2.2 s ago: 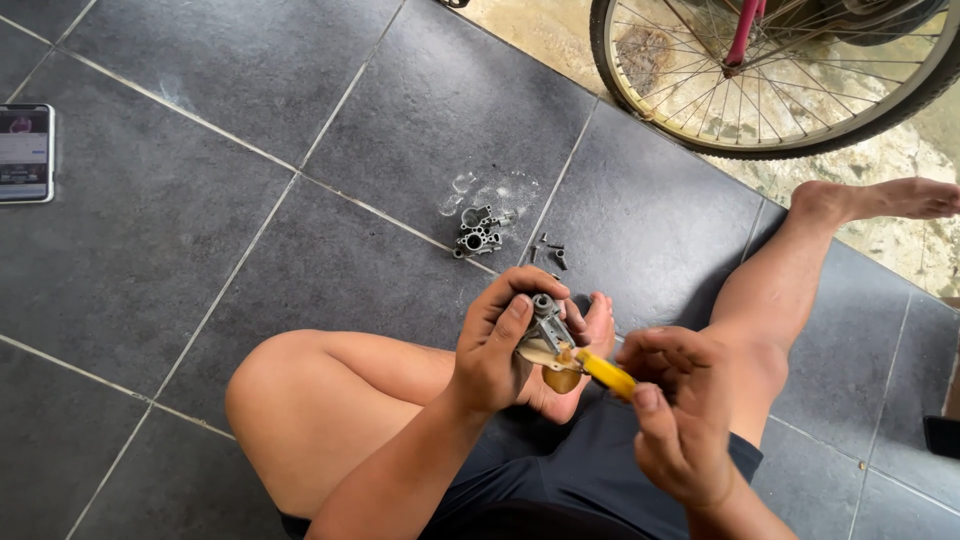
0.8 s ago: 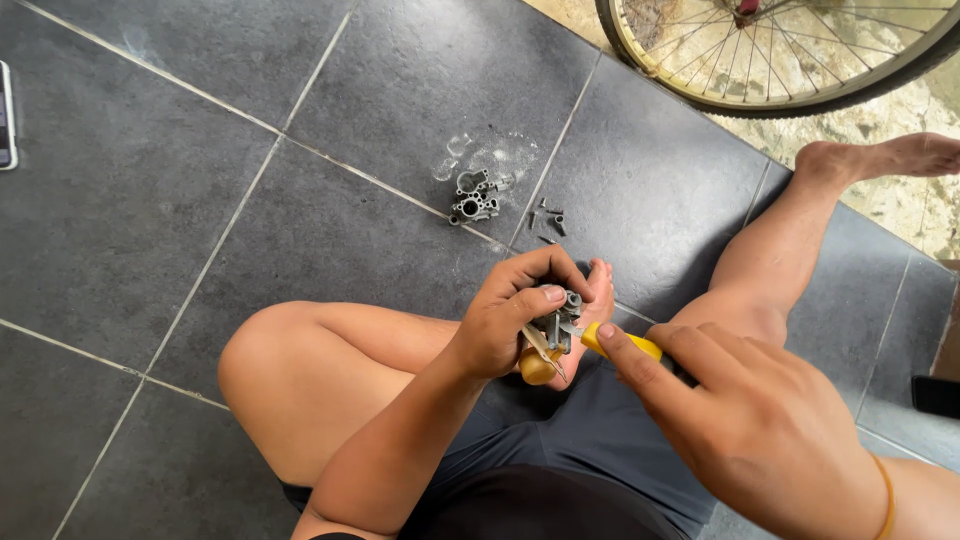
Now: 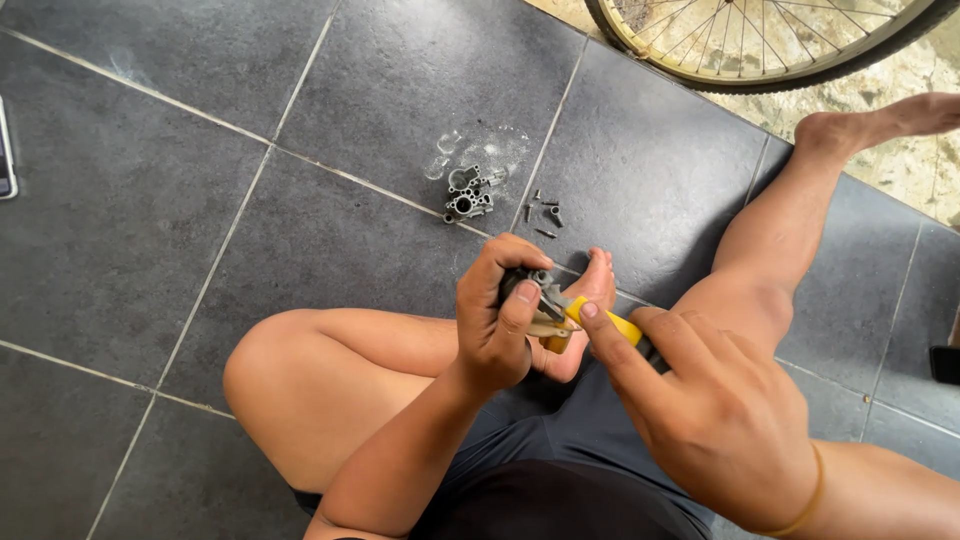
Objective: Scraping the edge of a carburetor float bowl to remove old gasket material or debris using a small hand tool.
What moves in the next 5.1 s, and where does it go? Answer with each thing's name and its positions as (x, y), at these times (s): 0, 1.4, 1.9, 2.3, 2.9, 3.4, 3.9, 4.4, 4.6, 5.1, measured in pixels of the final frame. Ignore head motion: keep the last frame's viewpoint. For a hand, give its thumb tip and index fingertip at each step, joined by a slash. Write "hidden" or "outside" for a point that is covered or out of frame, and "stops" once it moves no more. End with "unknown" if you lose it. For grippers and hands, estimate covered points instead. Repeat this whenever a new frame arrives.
carburetor piece with brass float: (543, 305) (535, 315) (536, 314) (530, 313) (549, 319) (548, 344) (549, 347) (541, 327) (543, 335) (546, 339)
yellow utility knife: (615, 326) (609, 322) (602, 324) (609, 332) (625, 352) (645, 375) (648, 373) (634, 343) (623, 344) (621, 351)
left hand: (526, 286)/(546, 272) (538, 272)/(557, 282) (538, 270)/(553, 281) (534, 280)/(560, 280) (556, 336)/(565, 293) (581, 363)/(567, 322) (583, 356)/(565, 323) (579, 351)/(557, 307) (587, 371)/(561, 318) (595, 364)/(565, 328)
right hand: (629, 354)/(587, 312) (645, 346)/(585, 317) (623, 344)/(579, 316) (635, 364)/(610, 318) (646, 367)/(628, 333) (634, 378)/(609, 353) (629, 375)/(612, 350) (647, 357)/(615, 302) (646, 366)/(607, 312) (655, 371)/(606, 323)

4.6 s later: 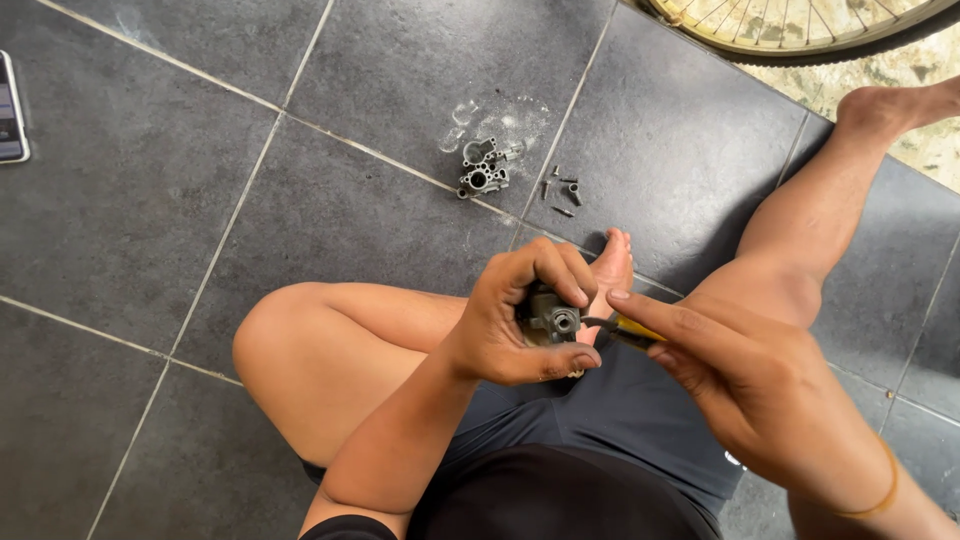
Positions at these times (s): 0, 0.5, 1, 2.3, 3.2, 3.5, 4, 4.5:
yellow utility knife: (636, 332) (633, 339) (626, 338) (668, 353) (673, 355) (677, 355) (678, 355) (665, 353)
left hand: (596, 359)/(571, 303) (605, 352)/(575, 313) (609, 336)/(576, 314) (613, 340)/(593, 323) (608, 334)/(583, 323) stops
right hand: (659, 355)/(620, 298) (668, 361)/(619, 309) (654, 360)/(616, 305) (653, 377)/(611, 322) (650, 359)/(612, 311) (653, 357)/(611, 309) (650, 359)/(613, 313) (645, 375)/(605, 318)

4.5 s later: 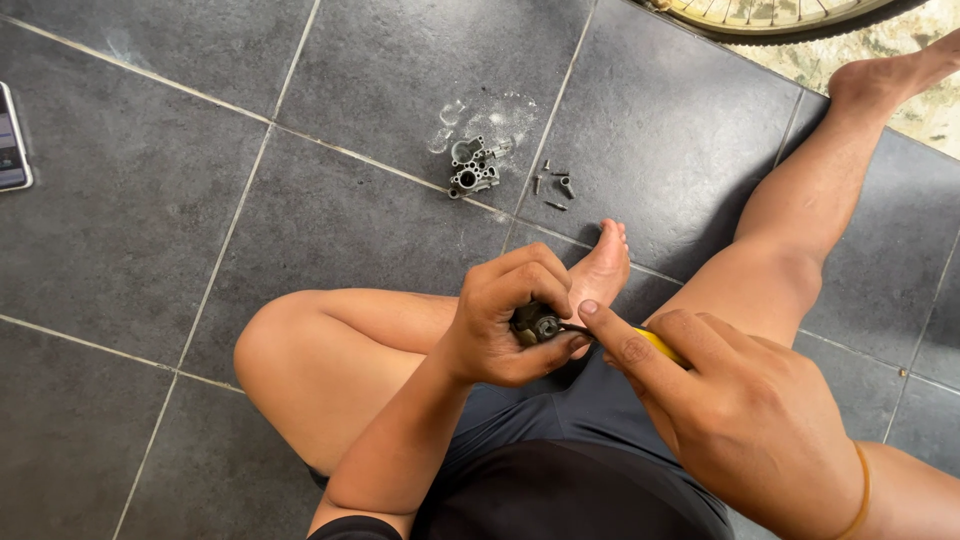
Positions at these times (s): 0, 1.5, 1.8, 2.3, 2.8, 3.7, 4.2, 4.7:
carburetor piece with brass float: (537, 324) (551, 314) (557, 315) (561, 311) (556, 311) (561, 311) stops
yellow utility knife: (651, 343) (607, 349) (611, 352) (612, 352) (612, 343) (615, 345) (619, 347) (632, 345)
left hand: (589, 332)/(565, 318) (540, 283)/(551, 273) (543, 282)/(550, 266) (544, 271)/(549, 257) (540, 272)/(545, 253) (544, 272)/(550, 253) (548, 268)/(555, 245) (563, 271)/(567, 243)
right hand: (634, 367)/(589, 311) (591, 353)/(585, 304) (593, 355)/(590, 306) (592, 355)/(589, 304) (592, 346)/(589, 295) (592, 346)/(589, 295) (600, 349)/(591, 295) (613, 351)/(596, 298)

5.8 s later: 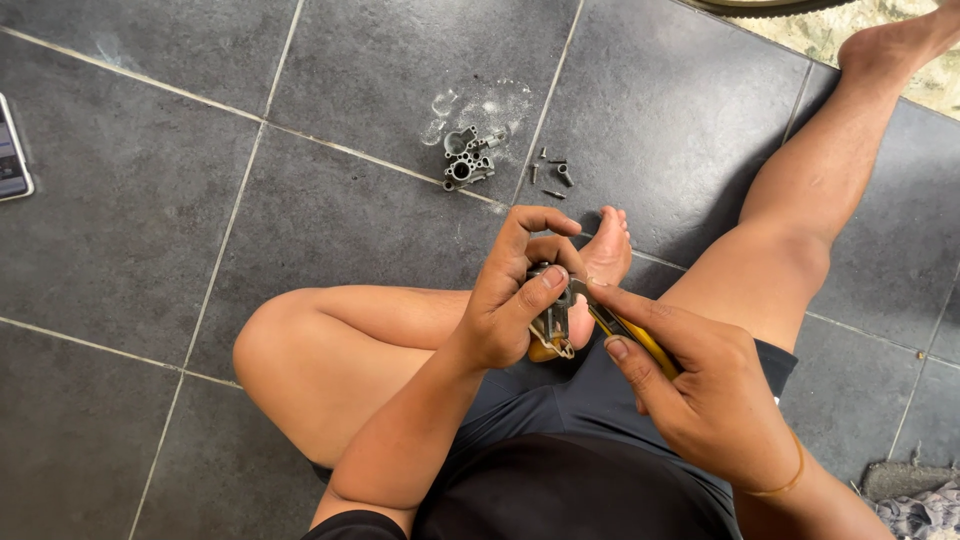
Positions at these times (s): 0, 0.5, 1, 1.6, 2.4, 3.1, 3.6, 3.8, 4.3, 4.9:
carburetor piece with brass float: (550, 315) (544, 320) (536, 291) (545, 306) (545, 324) (548, 319) (552, 319) (548, 310) (556, 317) (544, 295)
yellow utility knife: (633, 336) (639, 340) (650, 334) (620, 342) (623, 361) (625, 353) (626, 355) (629, 358) (632, 357) (618, 358)
left hand: (559, 272)/(573, 236) (566, 276)/(581, 239) (532, 257)/(553, 230) (533, 309)/(549, 278) (530, 293)/(549, 293) (529, 291)/(552, 281) (532, 283)/(551, 262) (523, 271)/(539, 253) (534, 275)/(550, 254) (521, 282)/(545, 255)
right hand: (615, 344)/(591, 288) (624, 354)/(594, 295) (635, 347)/(611, 286) (600, 352)/(586, 290) (603, 372)/(581, 314) (602, 362)/(580, 307) (606, 361)/(585, 307) (610, 367)/(586, 314) (606, 365)/(586, 308) (600, 363)/(578, 310)

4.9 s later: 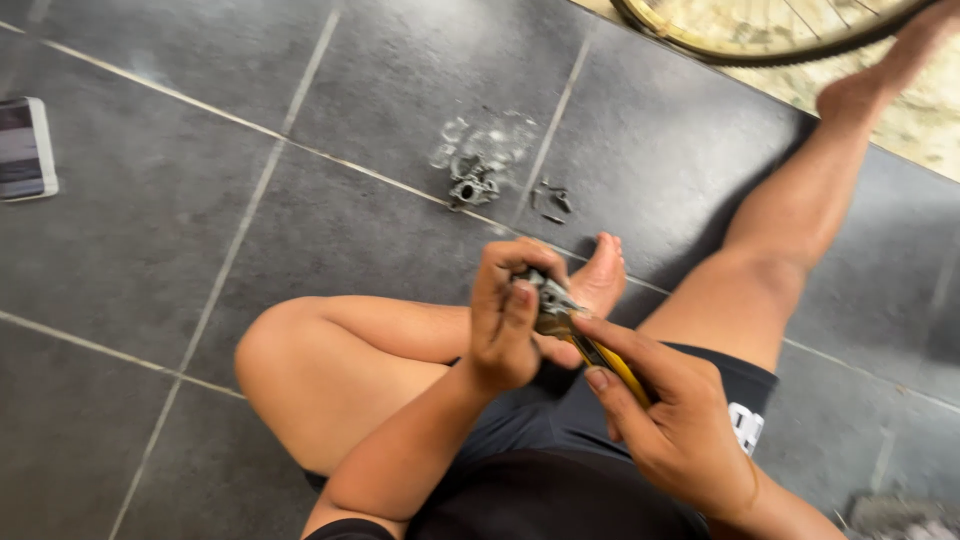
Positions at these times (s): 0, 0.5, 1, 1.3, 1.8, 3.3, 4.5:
carburetor piece with brass float: (547, 303) (553, 313) (554, 304) (564, 305) (531, 372) (575, 392) (580, 394)
yellow utility knife: (614, 368) (613, 356) (614, 357) (626, 354) (616, 391) (648, 407) (647, 416)
left hand: (527, 290)/(549, 267) (561, 328)/(558, 280) (566, 314)/(560, 275) (587, 317)/(576, 274) (534, 372)/(537, 344) (617, 403)/(587, 371) (621, 418)/(592, 373)
right hand: (596, 373)/(578, 321) (606, 363)/(597, 313) (604, 360)/(597, 309) (615, 357)/(606, 305) (620, 406)/(596, 357) (658, 419)/(636, 377) (661, 436)/(634, 388)

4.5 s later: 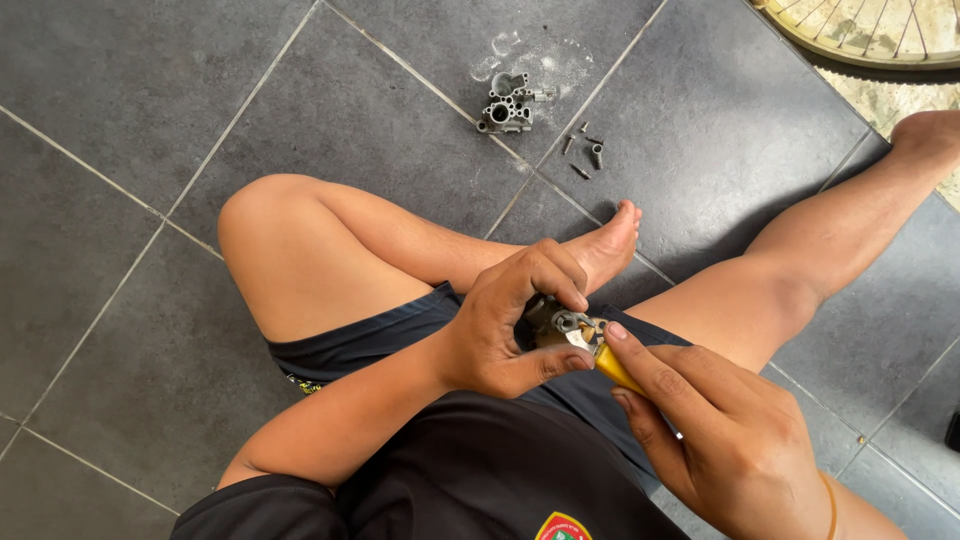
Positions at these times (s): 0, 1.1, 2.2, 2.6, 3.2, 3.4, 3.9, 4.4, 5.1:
carburetor piece with brass float: (558, 326) (554, 316) (539, 327) (544, 325) (540, 323) (538, 323) stops
yellow utility knife: (618, 369) (613, 373) (594, 363) (591, 364) (592, 366) (594, 365) (590, 360) (586, 357) (583, 355)
left hand: (593, 359)/(578, 308) (589, 367)/(567, 297) (574, 354)/(556, 313) (572, 356)/(559, 308) (571, 361)/(558, 305) (571, 357)/(557, 312) (568, 352)/(554, 307) (565, 351)/(547, 306) (565, 349)/(544, 309)
right hand: (626, 393)/(615, 337) (625, 397)/(612, 337) (607, 392)/(592, 331) (602, 395)/(587, 327) (606, 397)/(589, 334) (604, 394)/(590, 330) (599, 390)/(586, 323) (594, 387)/(581, 319) (591, 386)/(579, 320)

